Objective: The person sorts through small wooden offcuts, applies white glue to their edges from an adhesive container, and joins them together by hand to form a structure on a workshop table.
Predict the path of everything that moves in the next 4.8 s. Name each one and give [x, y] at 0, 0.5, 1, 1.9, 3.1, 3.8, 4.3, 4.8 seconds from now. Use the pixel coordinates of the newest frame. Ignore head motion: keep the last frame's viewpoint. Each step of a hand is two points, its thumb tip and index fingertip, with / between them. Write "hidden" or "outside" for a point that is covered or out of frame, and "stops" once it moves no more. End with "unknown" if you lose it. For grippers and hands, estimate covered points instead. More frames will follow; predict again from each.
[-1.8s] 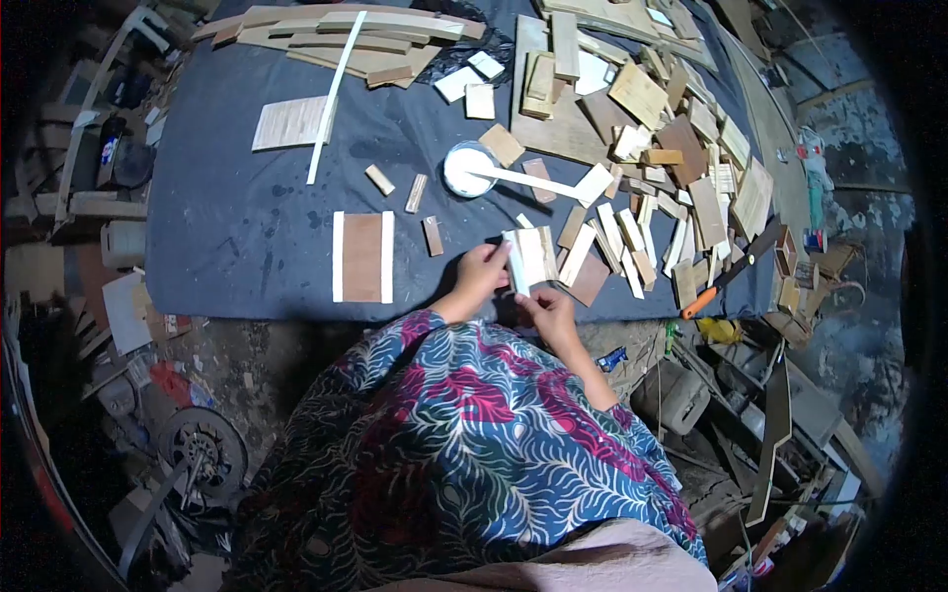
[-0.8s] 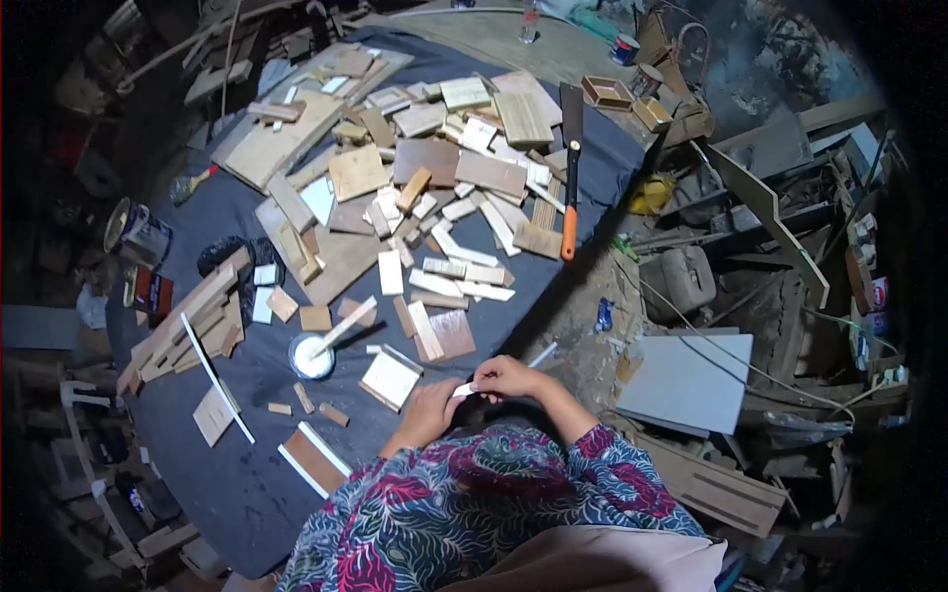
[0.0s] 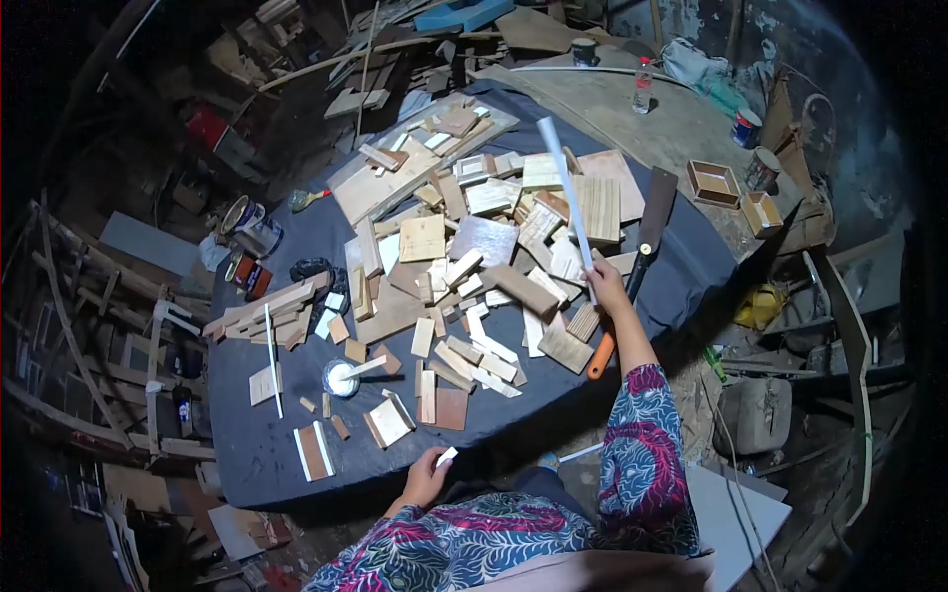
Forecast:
short white strip: [446, 457] [509, 355] hidden hidden hidden hidden hidden hidden
long thin white-faced wood strip: [570, 204] [593, 265] [456, 419] [463, 426] [404, 463] [402, 474] stops
left hand: [448, 460]/[446, 452] [514, 352]/[512, 335] [445, 404]/[460, 404] [452, 393]/[460, 390] [353, 426]/[354, 418] [346, 422]/[348, 410] [359, 427]/[363, 420] [362, 428]/[364, 420]
right hand: [588, 270]/[583, 269] [615, 341]/[613, 336] [528, 432]/[535, 428] [493, 450]/[492, 449] [417, 489]/[420, 489] [402, 485]/[409, 483] [406, 488]/[411, 485] [412, 489]/[416, 483]

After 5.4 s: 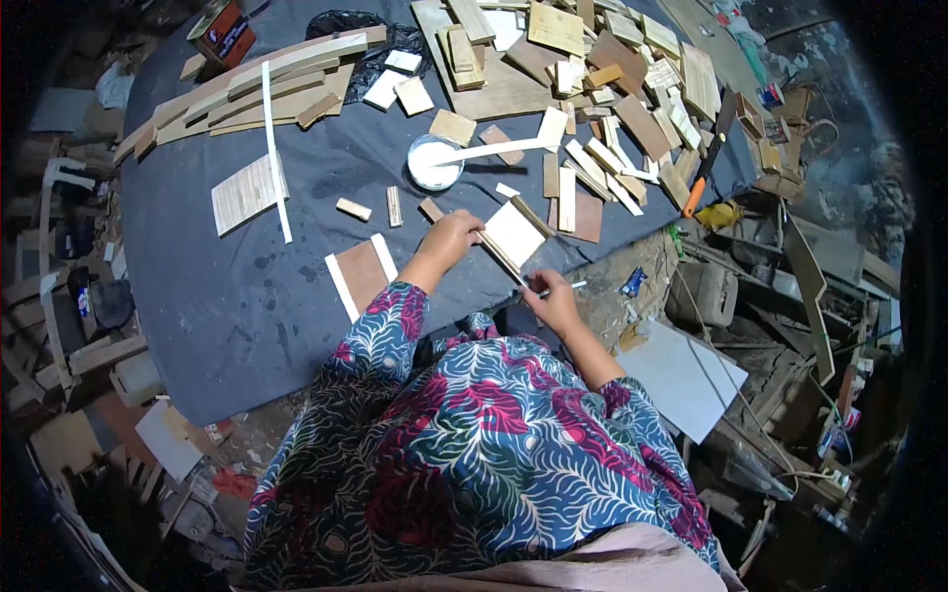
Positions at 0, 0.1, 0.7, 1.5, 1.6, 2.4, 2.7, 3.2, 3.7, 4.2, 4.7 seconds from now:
long thin white-faced wood strip: [523, 281] [523, 280] [514, 270] [515, 271] [515, 271] [514, 270] [514, 270] [515, 271] [527, 269] [553, 254] [553, 254]
left hand: [476, 236]/[480, 227] [477, 236]/[481, 227] [478, 236]/[480, 228] [480, 242]/[483, 229] [479, 242]/[482, 228] [480, 240]/[481, 228] [480, 240]/[481, 228] [480, 239]/[482, 229] [488, 235]/[490, 221] [508, 218]/[510, 206] [510, 211]/[510, 204]
right hand: [524, 289]/[534, 278] [520, 286]/[529, 278] [518, 279]/[524, 278] [519, 280]/[527, 282] [519, 280]/[526, 281] [519, 280]/[527, 281] [519, 279]/[527, 281] [518, 280]/[524, 279] [532, 276]/[538, 273] [559, 258]/[561, 255] [558, 258]/[562, 256]

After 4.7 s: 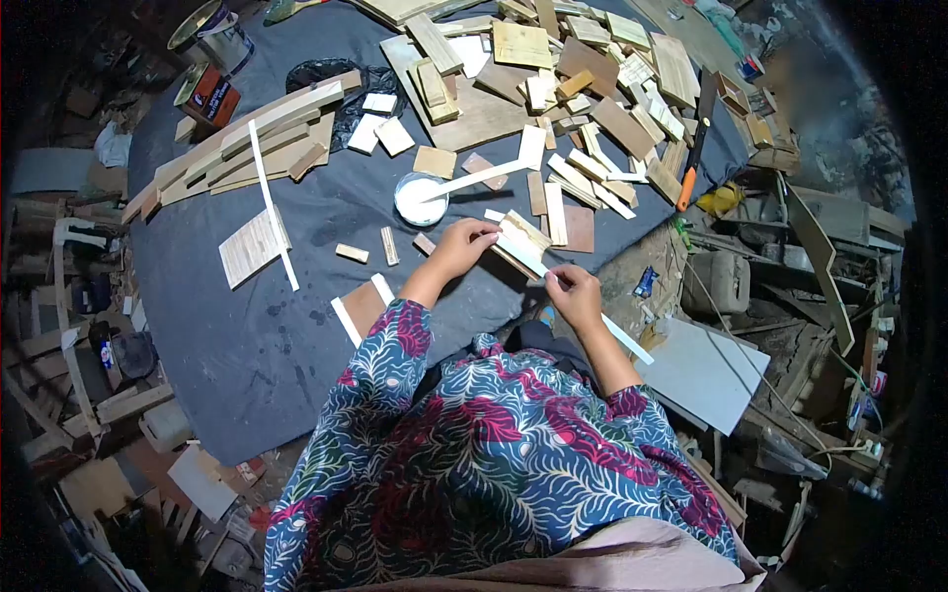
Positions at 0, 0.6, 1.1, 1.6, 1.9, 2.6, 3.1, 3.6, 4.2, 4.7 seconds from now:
long thin white-faced wood strip: [544, 272] [544, 275] [545, 273] [547, 271] [547, 271] [548, 275] [547, 276] [547, 289] [601, 290] [651, 225]
left hand: [495, 237]/[496, 230] [498, 235]/[499, 230] [497, 235]/[498, 231] [496, 236]/[496, 233] [495, 239]/[495, 234] [493, 247]/[494, 242] [493, 248]/[494, 243] [475, 246]/[472, 251] [471, 277]/[472, 283] [470, 264]/[469, 268]
right hand: [549, 275]/[554, 273] [548, 280]/[551, 274] [548, 278]/[551, 273] [550, 275]/[555, 271] [551, 273]/[555, 268] [550, 277]/[554, 276] [552, 280]/[555, 277] [547, 295]/[553, 291] [605, 291]/[605, 291] [656, 232]/[654, 233]

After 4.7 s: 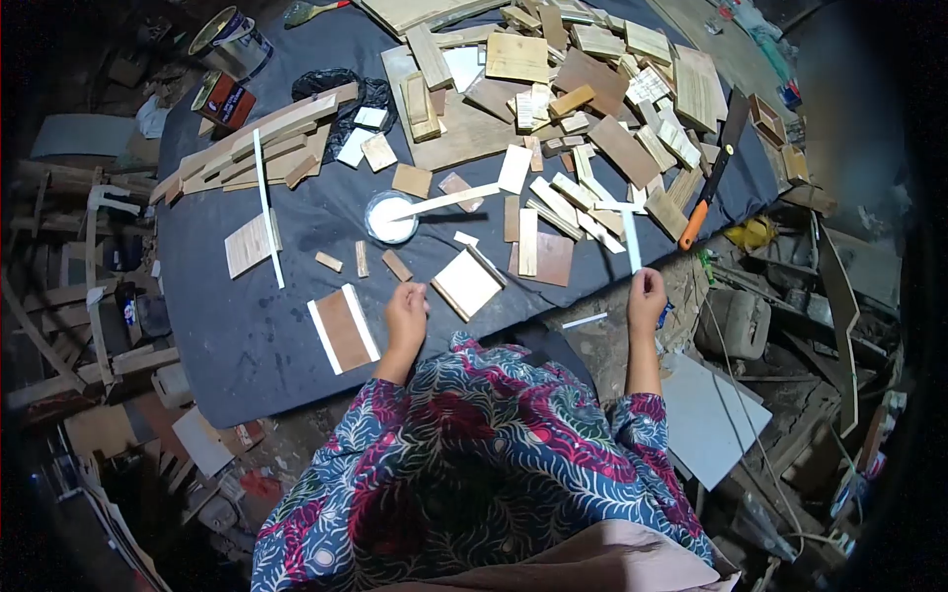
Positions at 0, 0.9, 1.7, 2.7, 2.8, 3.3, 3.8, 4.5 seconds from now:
long thin white-faced wood strip: [635, 263] [653, 192] hidden hidden hidden [630, 155] stops
pale wood slat with printed marks: hidden hidden [631, 191] [557, 231] [555, 232] [549, 226] stops
narrow pale wood stick: hidden hidden [650, 176] [607, 117] [606, 113] [592, 156] stops
left hand: [422, 287]/[424, 291] [548, 241]/[519, 220] [556, 248]/[540, 221] [543, 256]/[544, 253] [538, 255]/[540, 255] [518, 248]/[532, 258] [526, 245]/[539, 263] [521, 252]/[532, 270]
right hand: [639, 273]/[637, 273] [646, 200]/[646, 202] [640, 192]/[643, 197] [613, 143]/[627, 126] [617, 139]/[626, 122] [632, 206]/[635, 205] [623, 183]/[628, 180] [616, 185]/[624, 191]

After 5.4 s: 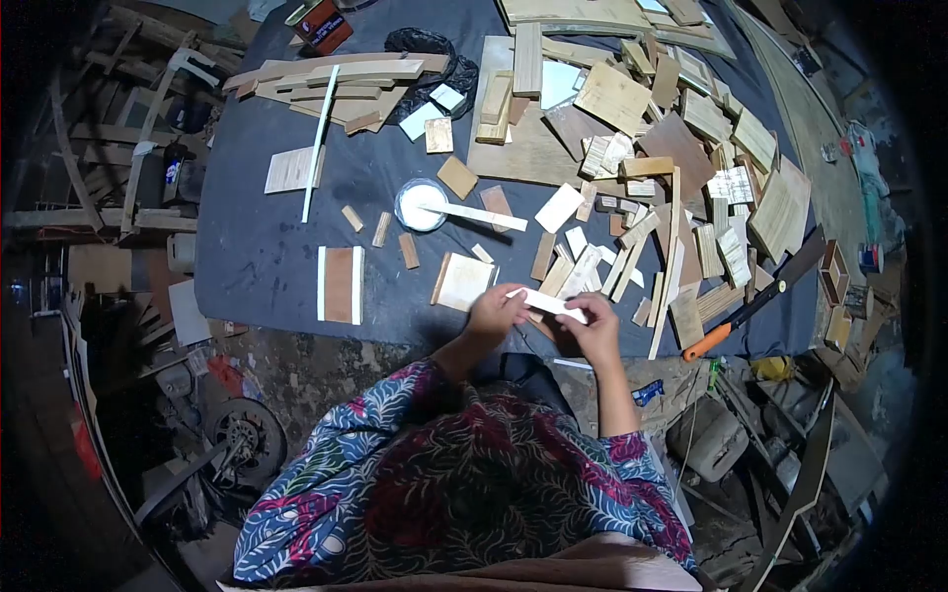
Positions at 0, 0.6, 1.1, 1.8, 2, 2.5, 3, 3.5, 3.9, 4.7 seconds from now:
small brown and pale wood block: [544, 255] [544, 255] [544, 255] [545, 256] [545, 254] [550, 258] [539, 280] [550, 282] [545, 300] [515, 311]
brown plywood square: [572, 324] [572, 324] [572, 324] [572, 324] [572, 324] [572, 324] [577, 330] [588, 262] [570, 263] [570, 263]
pale wood slat with printed marks: [581, 274] [581, 274] [581, 274] [627, 279] [615, 283] [609, 292] [529, 214] stops
short whitish wood slat: [551, 306] [601, 247] [616, 261] [580, 245] [580, 245] [580, 245] [580, 245] hidden hidden hidden
thick pale wood slat: [557, 277] [557, 277] [557, 277] [606, 279] [595, 287] [585, 294] [585, 294] hidden hidden hidden
left hand: [524, 294]/[527, 289] [538, 317]/[535, 289] [550, 286]/[539, 263] [553, 289]/[543, 265] [551, 279]/[539, 250] [548, 272]/[542, 256] [541, 288]/[537, 274] [551, 290]/[547, 275] [545, 307]/[540, 291] [502, 313]/[510, 302]
right hand: [560, 319]/[570, 309] [617, 269]/[620, 265] [634, 280]/[637, 274] [612, 295]/[604, 297] [599, 304]/[592, 313] [602, 317]/[601, 315] [581, 365]/[593, 339] [614, 268]/[609, 268] [643, 289]/[642, 289] [542, 311]/[542, 303]

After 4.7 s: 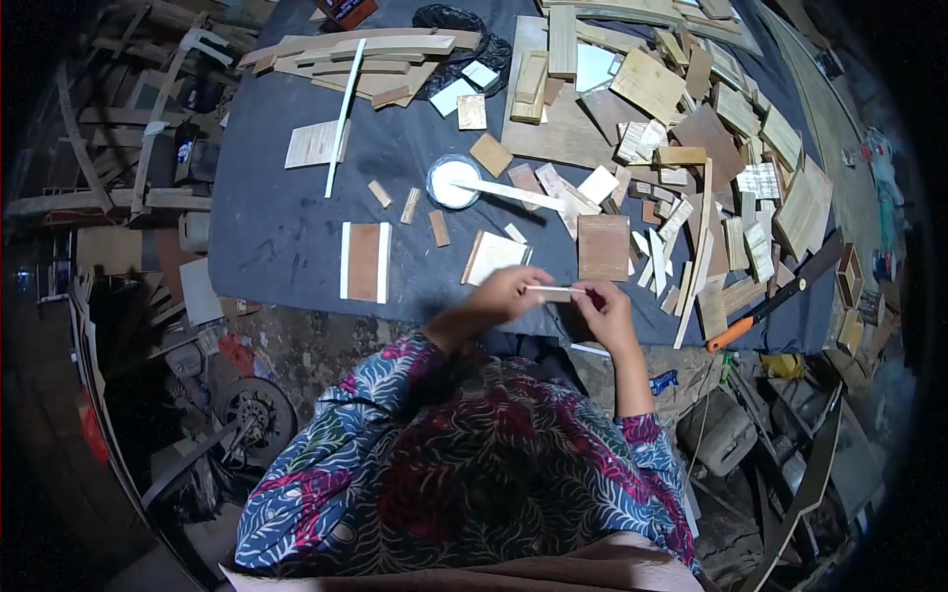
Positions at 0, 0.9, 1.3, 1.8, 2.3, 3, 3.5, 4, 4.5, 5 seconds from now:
small brown and pale wood block: [552, 293] [472, 289] [502, 233] [494, 229] [497, 235] [502, 238] [499, 237] [525, 221] [498, 232] [519, 222]
left hand: [540, 295]/[547, 284] [450, 287]/[448, 280] [462, 245]/[459, 227] [477, 240]/[474, 205] [476, 238]/[480, 219] stops
right hand: [578, 294]/[578, 287] [497, 304]/[498, 299] [526, 248]/[527, 244] [518, 242]/[523, 238] [521, 247]/[525, 242] [538, 242]/[534, 236] [513, 249]/[523, 236] [536, 228]/[536, 224] [514, 239]/[515, 235] [531, 231]/[532, 229]

